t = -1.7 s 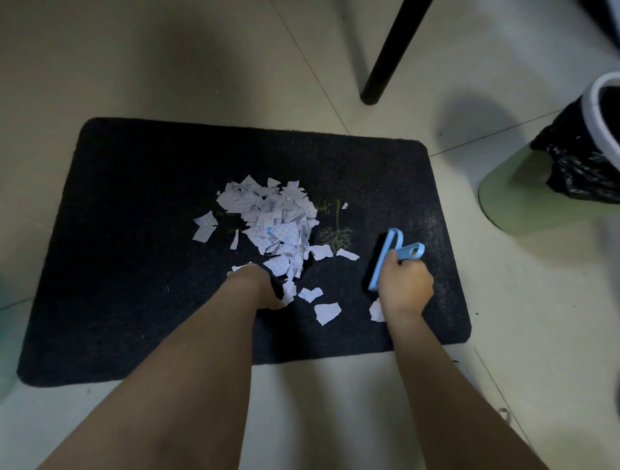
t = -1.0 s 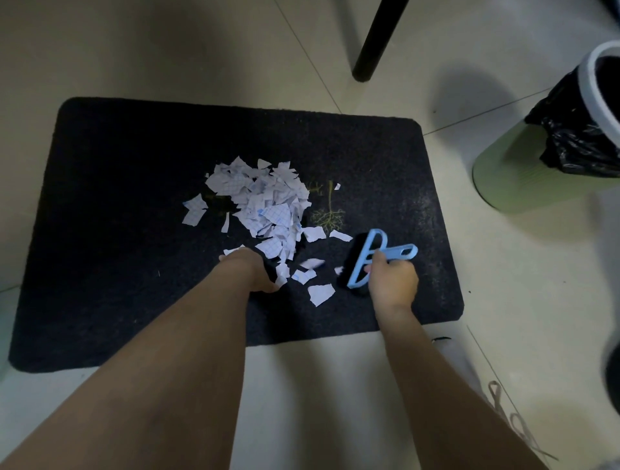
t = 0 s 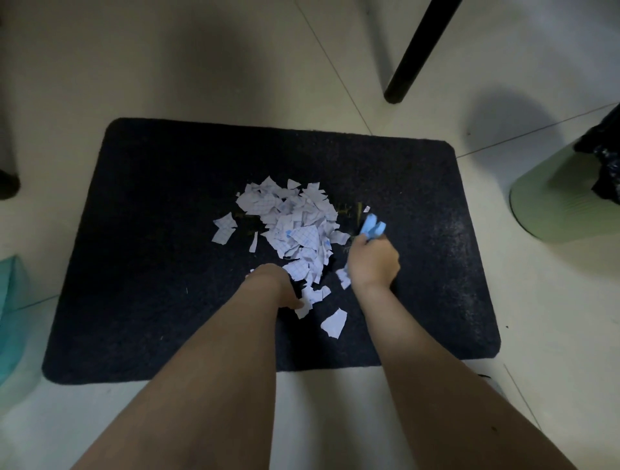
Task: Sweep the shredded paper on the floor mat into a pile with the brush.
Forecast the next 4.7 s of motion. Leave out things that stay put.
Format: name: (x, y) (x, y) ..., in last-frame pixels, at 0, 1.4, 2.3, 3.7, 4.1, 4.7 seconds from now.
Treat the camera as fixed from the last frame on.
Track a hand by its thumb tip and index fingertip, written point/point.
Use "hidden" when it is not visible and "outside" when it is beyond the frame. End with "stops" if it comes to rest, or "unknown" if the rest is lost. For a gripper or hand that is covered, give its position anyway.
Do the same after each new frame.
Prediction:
small blue hand brush: (368, 231) (398, 227) (381, 228) (303, 267) (329, 297) (320, 258)
pile of shredded white paper: (294, 226) (294, 223) (294, 223) (284, 217) (294, 223) (294, 221)
left hand: (303, 302)/(278, 286) (290, 298)/(267, 278) (288, 299)/(265, 280) (258, 310)/(251, 305) (278, 313)/(274, 309) (274, 316)/(272, 295)
right hand: (370, 232)/(364, 246) (405, 228)/(395, 241) (386, 232)/(375, 237) (300, 254)/(302, 259) (324, 291)/(331, 295) (324, 256)/(327, 253)

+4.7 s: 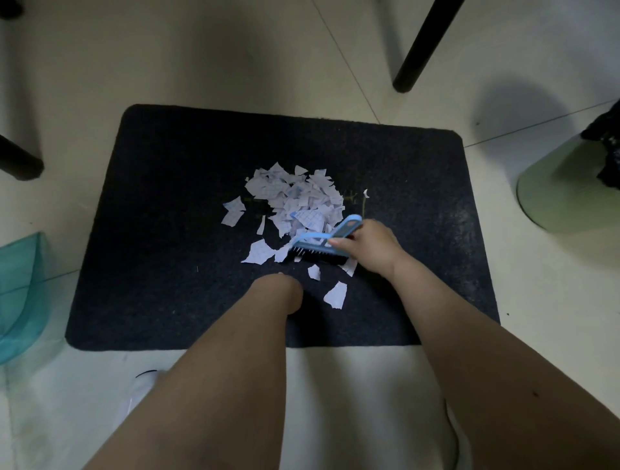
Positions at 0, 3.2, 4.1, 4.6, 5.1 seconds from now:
small blue hand brush: (325, 240) (321, 216) (245, 236) (218, 199) (246, 193)
left hand: (279, 295)/(277, 276) (281, 296)/(274, 295) (244, 295)/(241, 283) (234, 272)/(227, 262) (238, 272)/(226, 265)
right hand: (328, 237)/(331, 236) (326, 210)/(327, 204) (243, 226)/(256, 241) (225, 188)/(224, 204) (254, 188)/(252, 206)

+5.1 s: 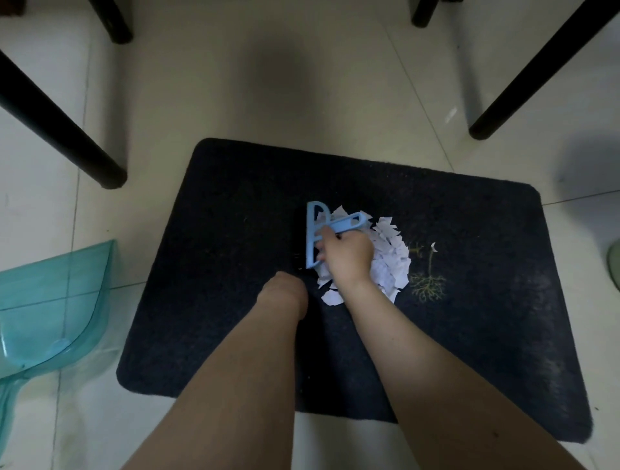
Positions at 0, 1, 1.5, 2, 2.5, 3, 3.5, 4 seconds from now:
small blue hand brush: (319, 231) (359, 210) (330, 202) (354, 204) (416, 192) (445, 217) (422, 225) (446, 220)
pile of shredded white paper: (378, 254) (349, 266) (377, 251) (353, 263) (366, 258) stops
left hand: (294, 309)/(281, 298) (306, 313)/(289, 295) (303, 311)/(288, 292) (302, 307)/(286, 297) (298, 292)/(291, 288) (320, 273)/(313, 253) (312, 273)/(311, 264) (311, 271)/(308, 265)
right hand: (328, 226)/(322, 245) (369, 204)/(364, 201) (333, 194)/(329, 201) (359, 196)/(354, 202) (417, 183)/(416, 191) (444, 207)/(454, 236) (425, 215)/(438, 243) (453, 202)/(464, 237)

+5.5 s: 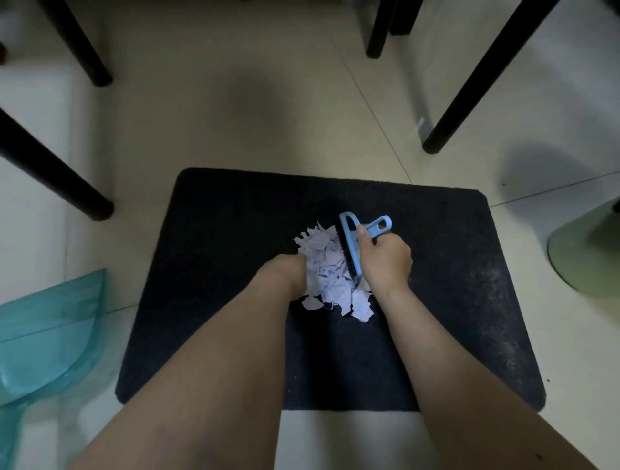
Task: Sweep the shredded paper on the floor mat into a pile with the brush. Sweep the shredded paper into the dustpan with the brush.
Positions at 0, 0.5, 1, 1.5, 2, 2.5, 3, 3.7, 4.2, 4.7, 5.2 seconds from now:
small blue hand brush: (356, 239) (234, 251) (13, 327) (13, 347) (17, 328) (253, 220) (315, 241) (327, 243) (305, 257) (307, 256) (318, 242)
translucent teal dustpan: (46, 337) (46, 337) (46, 337) (51, 334) (47, 328) (178, 292) (236, 305) (244, 302) (256, 296) stops
pile of shredded white paper: (329, 271) (317, 280) (317, 280) (317, 280) (317, 280) (317, 280) (317, 280) (311, 275) (324, 263) (320, 269) (302, 274)
left hand: (298, 280)/(296, 268) (160, 220)/(147, 219) outside (23, 428)/outside outside (77, 350)/(65, 306) (156, 329)/(164, 274) (170, 335)/(185, 289) (183, 327)/(195, 280) stops
right hand: (363, 223)/(369, 255) (241, 219)/(249, 261) (3, 300)/(40, 335) outside/(46, 341) (8, 301)/(50, 330) (257, 199)/(264, 233) (318, 231)/(326, 264) (329, 241)/(334, 264) (305, 261)/(312, 274) (307, 261)/(314, 275) (320, 243)/(327, 257)

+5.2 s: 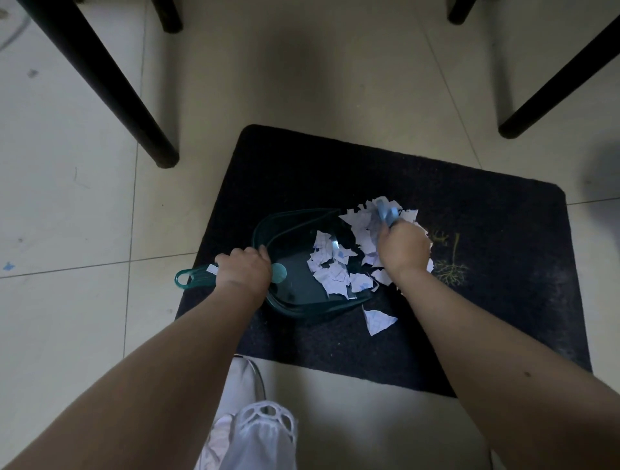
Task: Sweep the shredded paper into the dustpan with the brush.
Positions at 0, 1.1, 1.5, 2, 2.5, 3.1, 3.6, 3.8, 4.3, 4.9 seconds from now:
small blue hand brush: (384, 216) (380, 202) (360, 230) (377, 227) (407, 210) (386, 220) (363, 226) (384, 218) (367, 227) (341, 217)
translucent teal dustpan: (306, 263) (311, 260) (317, 258) (320, 259) (313, 258) (321, 258) (322, 256) (324, 257) (325, 255) (310, 247)
pile of shredded white paper: (360, 247) (348, 251) (354, 250) (352, 249) (345, 252) (349, 251) (347, 251) (344, 251) (340, 250) (311, 251)
left hand: (245, 280)/(260, 237) (252, 276)/(265, 235) (260, 276)/(275, 232) (259, 277)/(275, 233) (252, 277)/(267, 235) (263, 275)/(277, 233) (264, 275)/(279, 232) (265, 275)/(280, 232) (266, 276)/(281, 232) (256, 277)/(272, 232)
right hand: (386, 217)/(389, 233) (386, 201)/(382, 222) (367, 227)/(368, 246) (382, 230)/(384, 243) (409, 212)/(409, 226) (393, 218)/(392, 241) (367, 229)/(369, 243) (386, 216)/(387, 241) (368, 231)/(371, 243) (345, 223)/(349, 223)

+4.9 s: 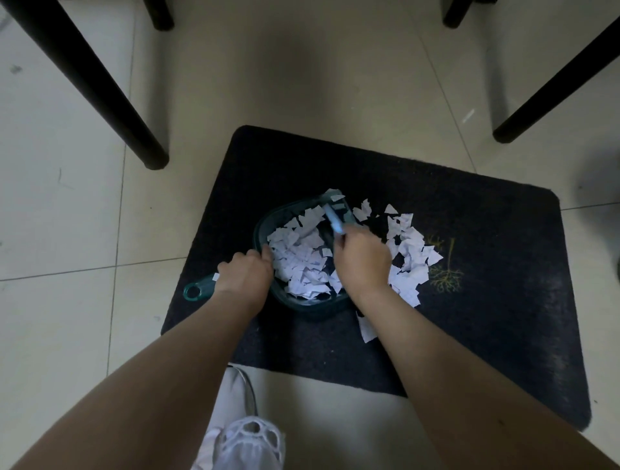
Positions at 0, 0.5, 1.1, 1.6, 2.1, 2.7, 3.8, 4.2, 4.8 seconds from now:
small blue hand brush: (334, 222) (388, 162) (382, 156) (378, 168) (335, 176) (346, 170) (395, 178) (381, 209) (365, 215)
translucent teal dustpan: (303, 252) (300, 215) (303, 202) (304, 214) (267, 254) (268, 258) (294, 258) (310, 256) (321, 254)
pile of shredded white paper: (304, 257) (299, 231) (298, 217) (296, 230) (255, 263) (255, 267) (282, 266) (297, 264) (308, 261)
left hand: (247, 283)/(264, 237) (239, 270)/(244, 224) (240, 264)/(231, 205) (233, 263)/(225, 210) (191, 274)/(200, 220) (193, 274)/(203, 223) (223, 275)/(234, 222) (242, 271)/(251, 220) (254, 267)/(264, 217)
right hand: (339, 228)/(343, 227) (392, 167)/(382, 174) (387, 156)/(387, 182) (382, 172)/(383, 192) (341, 176)/(339, 170) (354, 168)/(359, 168) (409, 182)/(414, 196) (388, 209)/(390, 218) (379, 215)/(380, 225)

